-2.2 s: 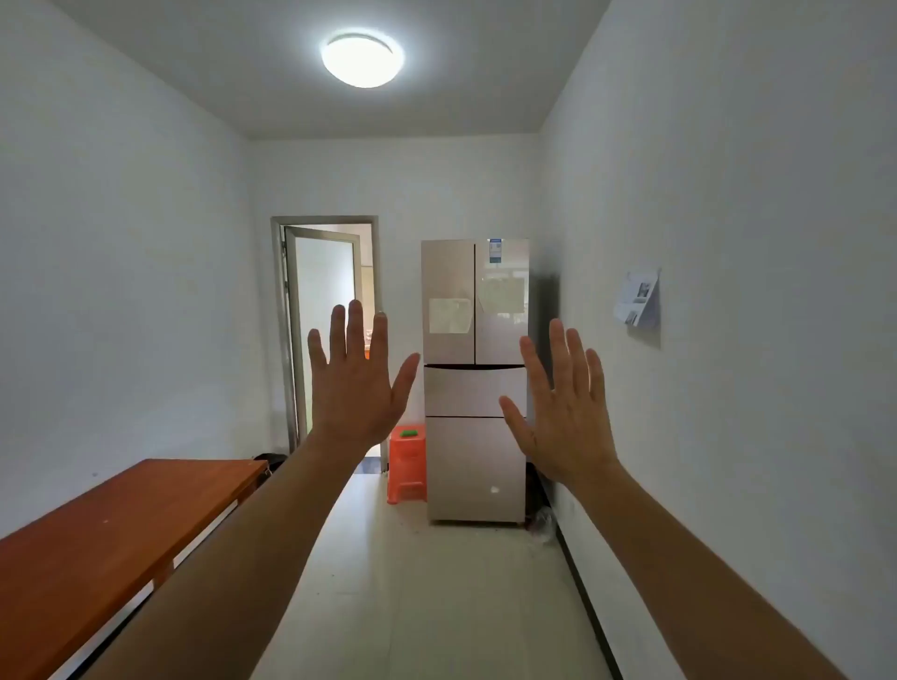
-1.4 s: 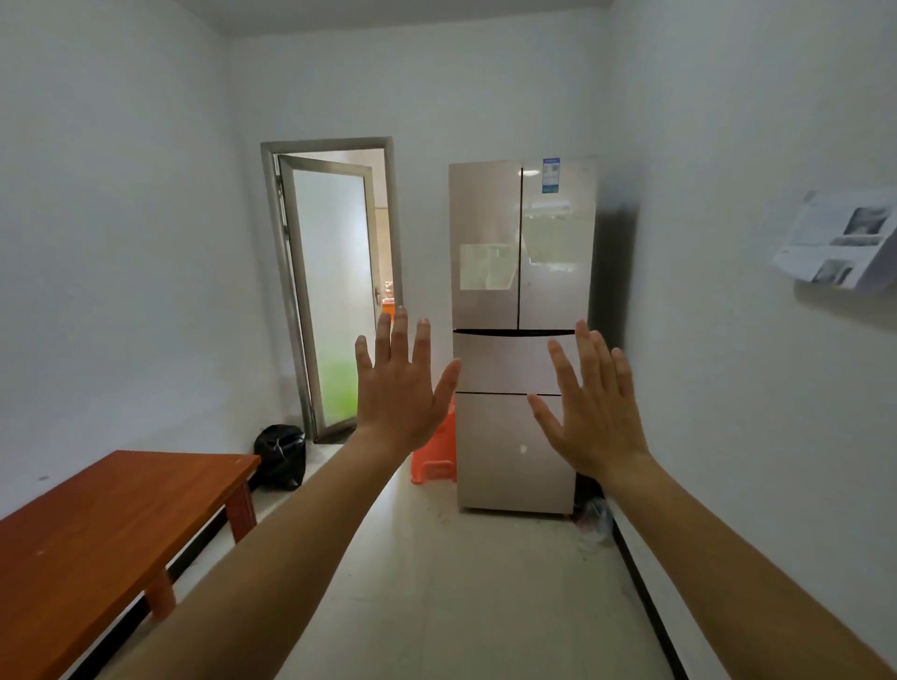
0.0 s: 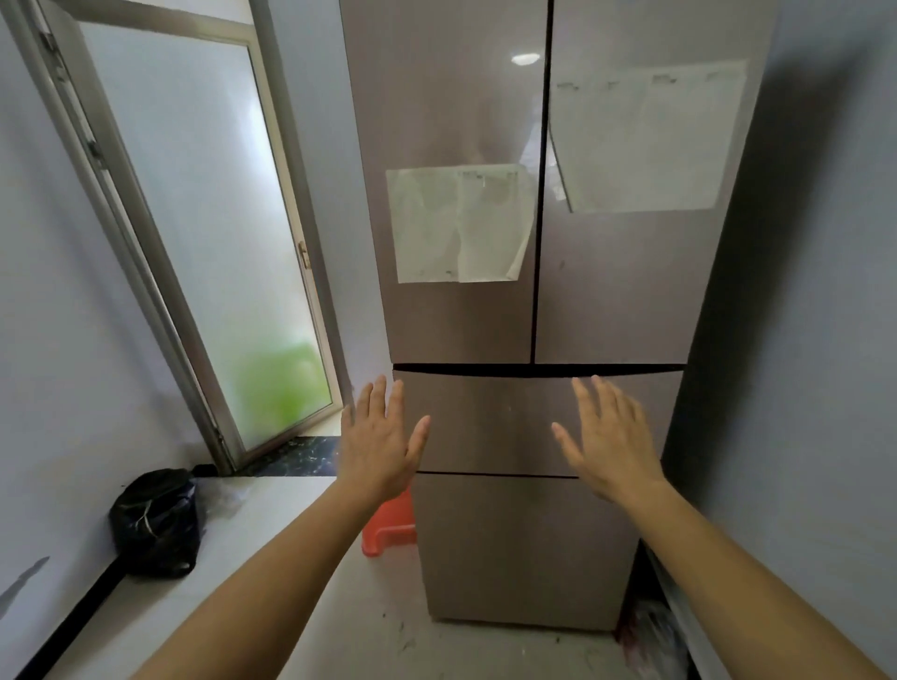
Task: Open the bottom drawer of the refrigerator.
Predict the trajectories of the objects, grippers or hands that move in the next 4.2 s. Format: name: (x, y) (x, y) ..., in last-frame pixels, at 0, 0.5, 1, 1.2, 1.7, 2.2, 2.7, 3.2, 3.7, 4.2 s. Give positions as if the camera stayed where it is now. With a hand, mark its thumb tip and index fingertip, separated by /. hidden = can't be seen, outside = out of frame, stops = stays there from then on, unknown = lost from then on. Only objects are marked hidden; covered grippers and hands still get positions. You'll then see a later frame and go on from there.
beige refrigerator compartment door: (526, 423) (526, 423) (542, 417) (535, 420) (532, 435) (624, 551) (729, 559) (739, 573) (727, 509) (727, 509)
left hand: (426, 413)/(397, 380) (442, 376)/(406, 353) (428, 367)/(398, 363) (426, 368)/(399, 361) (399, 384)/(412, 415) (576, 477)/(595, 449) (764, 555)/(823, 511) (668, 504)/(677, 473) (508, 430)/(488, 412) (489, 398)/(493, 393)
right hand: (556, 421)/(582, 375) (499, 383)/(506, 359) (475, 394)/(496, 377) (468, 384)/(496, 377) (483, 419)/(511, 410) (647, 526)/(648, 513) (896, 675)/outside (768, 567)/(790, 525) (568, 443)/(585, 434) (537, 396)/(538, 392)

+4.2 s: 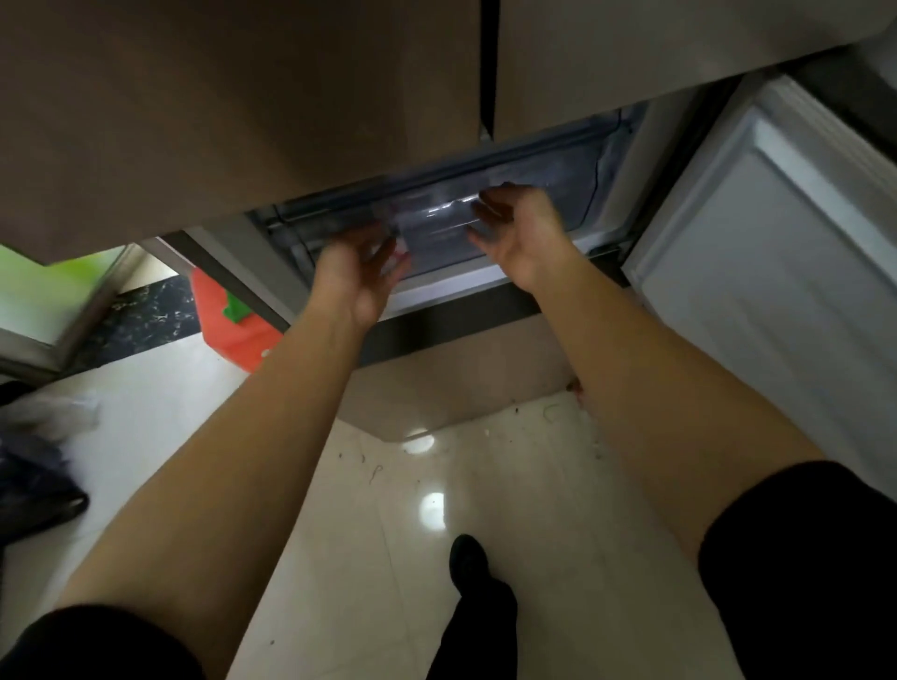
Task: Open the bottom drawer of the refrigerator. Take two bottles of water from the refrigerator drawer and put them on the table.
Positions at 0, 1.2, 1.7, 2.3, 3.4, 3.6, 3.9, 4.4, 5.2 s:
clear plastic refrigerator drawer: (448, 224) (486, 288) (489, 313) (488, 303) (481, 307) stops
water bottle with white cap: hidden (458, 272) (458, 272) (458, 272) (449, 252) (392, 261) (344, 289) (354, 299) hidden
water bottle with white cap: hidden (496, 343) (496, 343) (496, 343) (519, 290) (550, 250) (543, 264) (540, 278) outside
left hand: (386, 236)/(389, 223) (400, 323)/(411, 348) (412, 361)/(423, 389) (429, 307)/(409, 312) (444, 289)/(386, 242) (406, 279)/(337, 247) (395, 304)/(326, 255) (413, 321)/(336, 264) unknown
right hand: (485, 203)/(486, 193) (526, 283)/(519, 309) (538, 324)/(530, 346) (564, 287)/(580, 298) (526, 320)/(509, 276) (540, 301)/(540, 237) (512, 303)/(544, 241) (505, 307)/(547, 226) outside

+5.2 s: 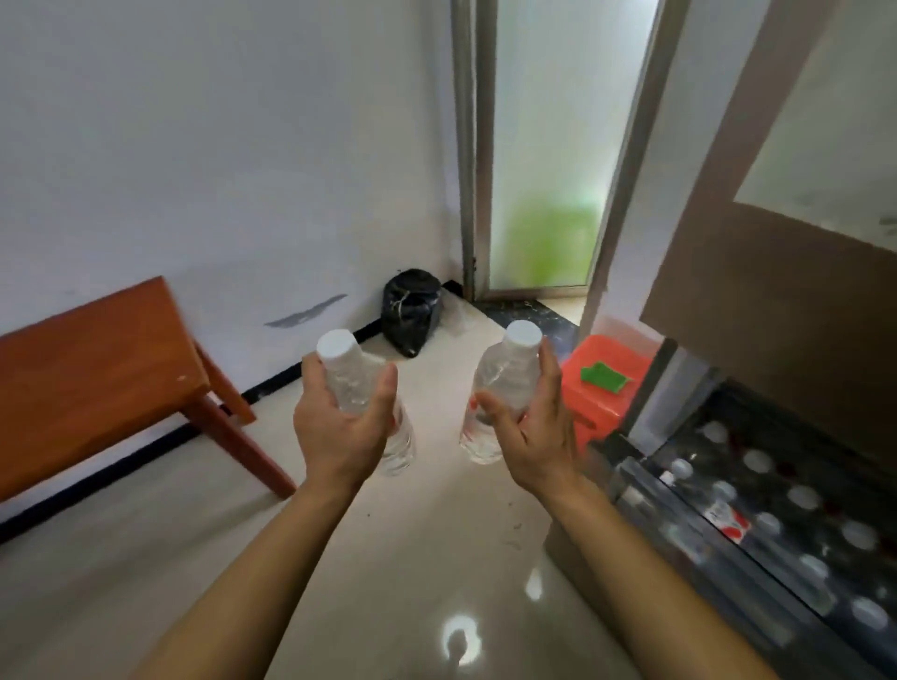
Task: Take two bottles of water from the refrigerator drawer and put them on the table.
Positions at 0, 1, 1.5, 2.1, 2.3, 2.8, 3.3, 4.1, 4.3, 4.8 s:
water bottle with white cap: (364, 401) outside outside outside outside outside outside outside hidden hidden
water bottle with white cap: (502, 393) outside outside outside outside outside outside outside hidden hidden
left hand: (390, 371)/(350, 353) outside outside outside outside outside outside outside outside outside
right hand: (481, 388)/(533, 331) outside outside outside outside outside outside outside outside outside

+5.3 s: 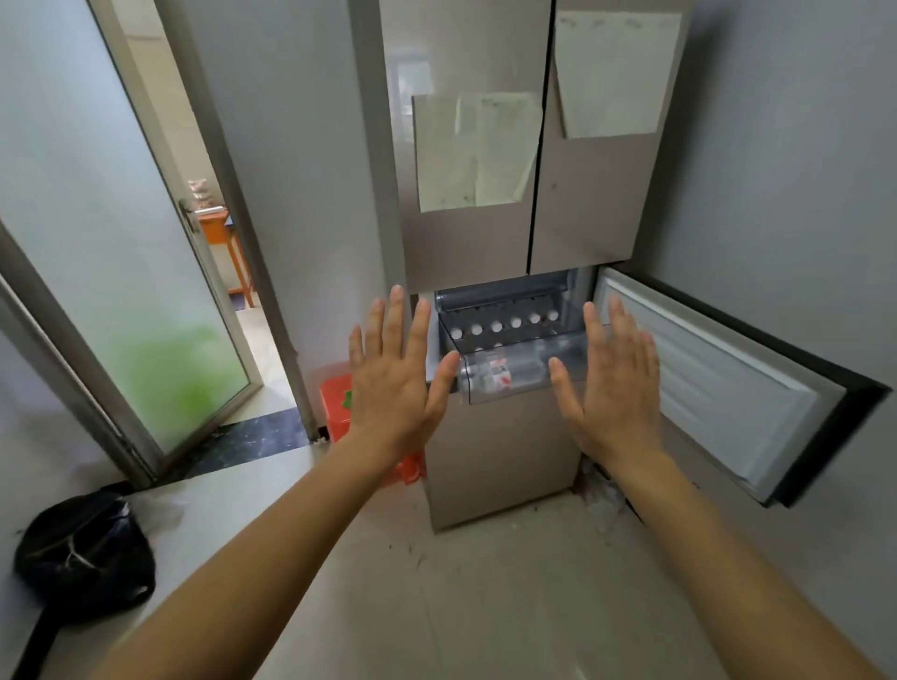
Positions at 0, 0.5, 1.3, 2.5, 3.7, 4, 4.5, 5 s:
water bottle with white cap: (505, 373) (505, 373) (505, 373) (495, 378) (482, 335) (462, 312) (393, 333) (255, 568)
water bottle with white cap: hidden hidden hidden (562, 325) (529, 323) (496, 307) (421, 296) (280, 467)
left hand: (449, 352)/(420, 301) (475, 310)/(459, 289) (468, 332)/(458, 329) (499, 373)/(487, 377) (498, 336)/(478, 318) (480, 307)/(453, 291) (401, 331)/(358, 316) (250, 558)/(128, 615)
right hand: (555, 361)/(594, 303) (542, 304)/(559, 277) (497, 336)/(489, 334) (557, 329)/(564, 314) (524, 330)/(529, 308) (492, 315)/(494, 291) (407, 316)/(401, 273) (255, 507)/(193, 449)

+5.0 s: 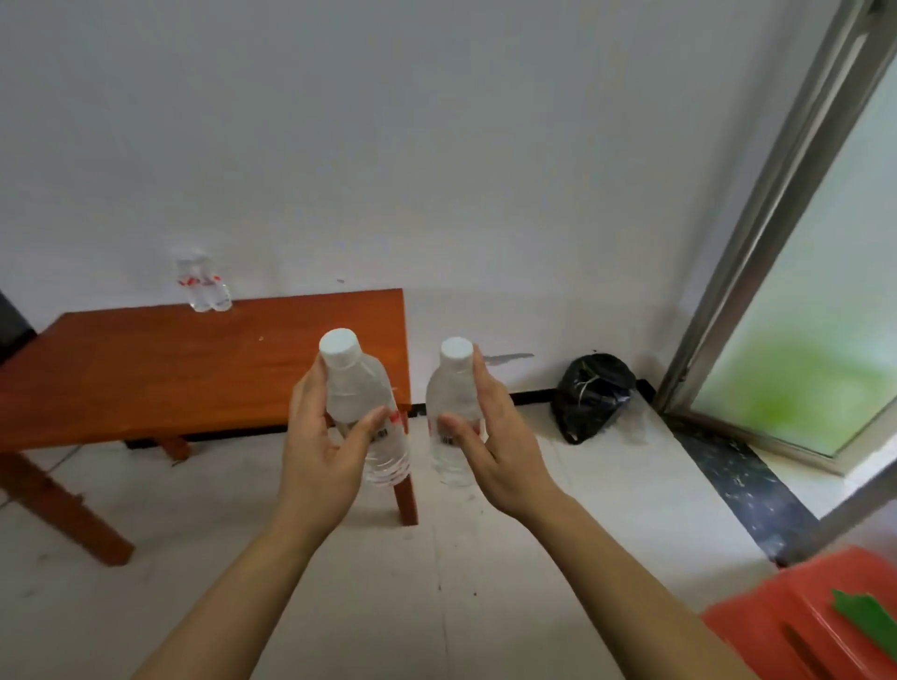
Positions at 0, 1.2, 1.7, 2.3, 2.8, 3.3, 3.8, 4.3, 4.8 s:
water bottle with white cap: (364, 408) (252, 245) (230, 257) (236, 262) (232, 256) (232, 256) hidden hidden hidden
water bottle with white cap: (457, 411) (294, 243) (269, 254) (254, 263) (246, 251) hidden hidden hidden hidden
left hand: (386, 409)/(341, 345) (262, 251)/(240, 224) (240, 258)/(230, 248) (239, 266)/(233, 252) (232, 241)/(224, 227) (275, 159)/(268, 139) (410, 179)/(411, 147) (503, 331)/(551, 278) outside/(862, 630)
right hand: (443, 410)/(472, 343) (289, 249)/(299, 218) (266, 260)/(278, 245) (253, 268)/(264, 254) (252, 241)/(264, 226) (324, 173)/(336, 149) (451, 212)/(478, 184) (528, 429)/(589, 442) unknown

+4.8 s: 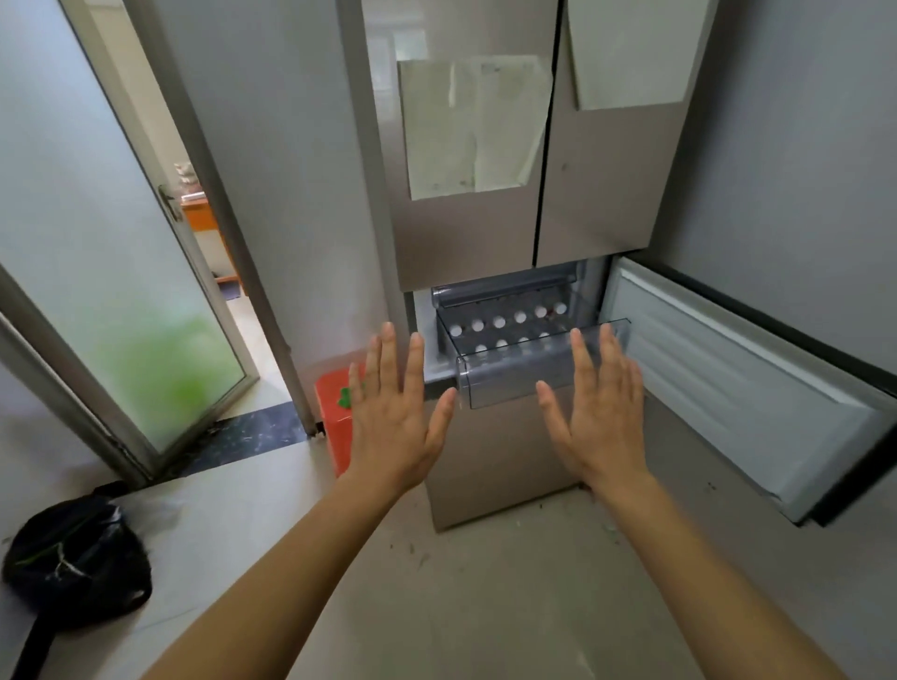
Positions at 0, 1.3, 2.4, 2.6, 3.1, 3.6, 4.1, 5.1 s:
water bottle with white cap: (481, 346) hidden (479, 318) (482, 309) (489, 324) (480, 330) (486, 316) (277, 591)
water bottle with white cap: (544, 335) (544, 335) (521, 322) (527, 319) (538, 336) (531, 337) (528, 328) (312, 474)
left hand: (448, 388)/(413, 335) (505, 325)/(481, 318) (496, 330)/(461, 332) (489, 317)/(460, 317) (491, 306)/(475, 308) (494, 339)/(468, 315) (498, 320)/(474, 306) (245, 578)/(110, 613)
right hand: (544, 385)/(579, 331) (539, 314)/(543, 312) (518, 323)/(527, 337) (529, 318)/(537, 332) (537, 302)/(554, 308) (522, 335)/(532, 313) (524, 326)/(525, 302) (301, 457)/(257, 417)

